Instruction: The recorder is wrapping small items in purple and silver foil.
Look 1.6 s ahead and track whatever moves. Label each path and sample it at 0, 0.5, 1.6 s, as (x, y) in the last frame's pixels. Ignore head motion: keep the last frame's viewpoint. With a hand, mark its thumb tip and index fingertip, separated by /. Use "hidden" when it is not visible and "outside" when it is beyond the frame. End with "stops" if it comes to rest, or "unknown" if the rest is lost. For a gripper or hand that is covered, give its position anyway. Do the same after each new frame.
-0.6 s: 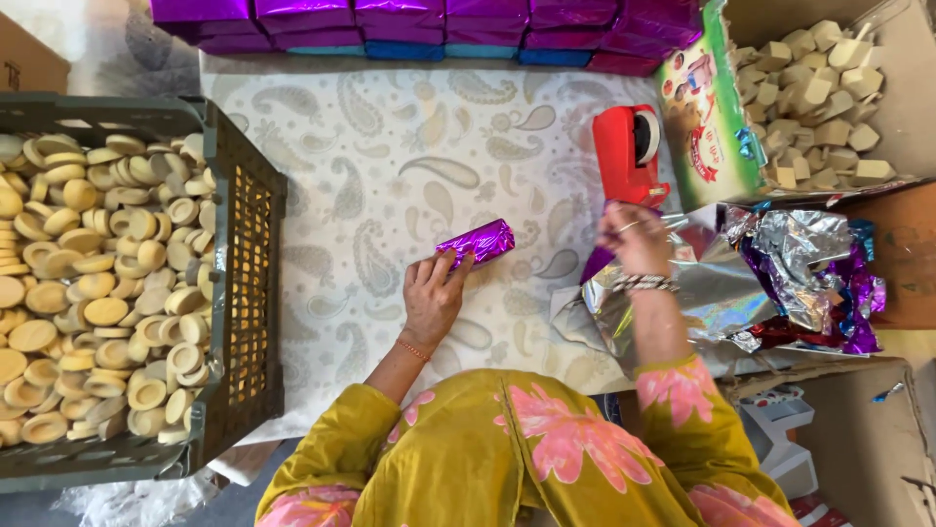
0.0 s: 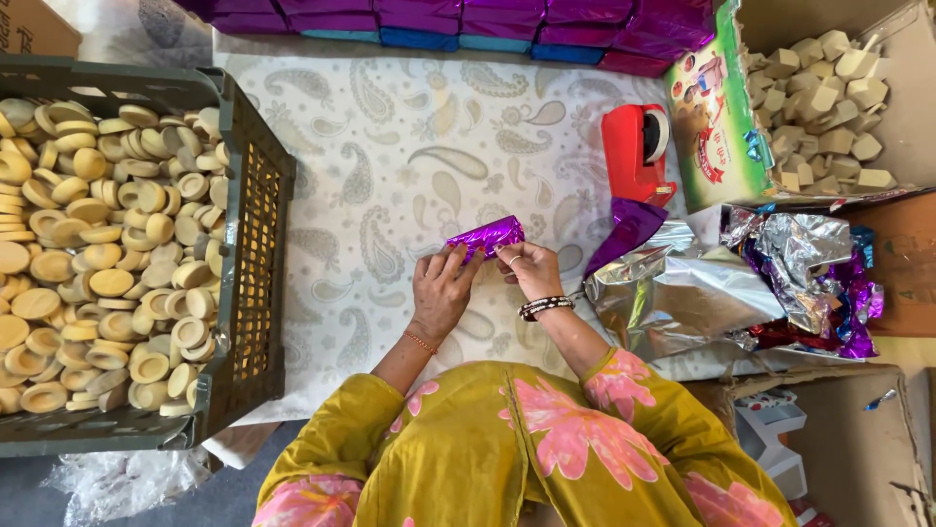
right hand: (502, 248)/(500, 257) (497, 252)/(500, 263) (524, 274)/(525, 251)

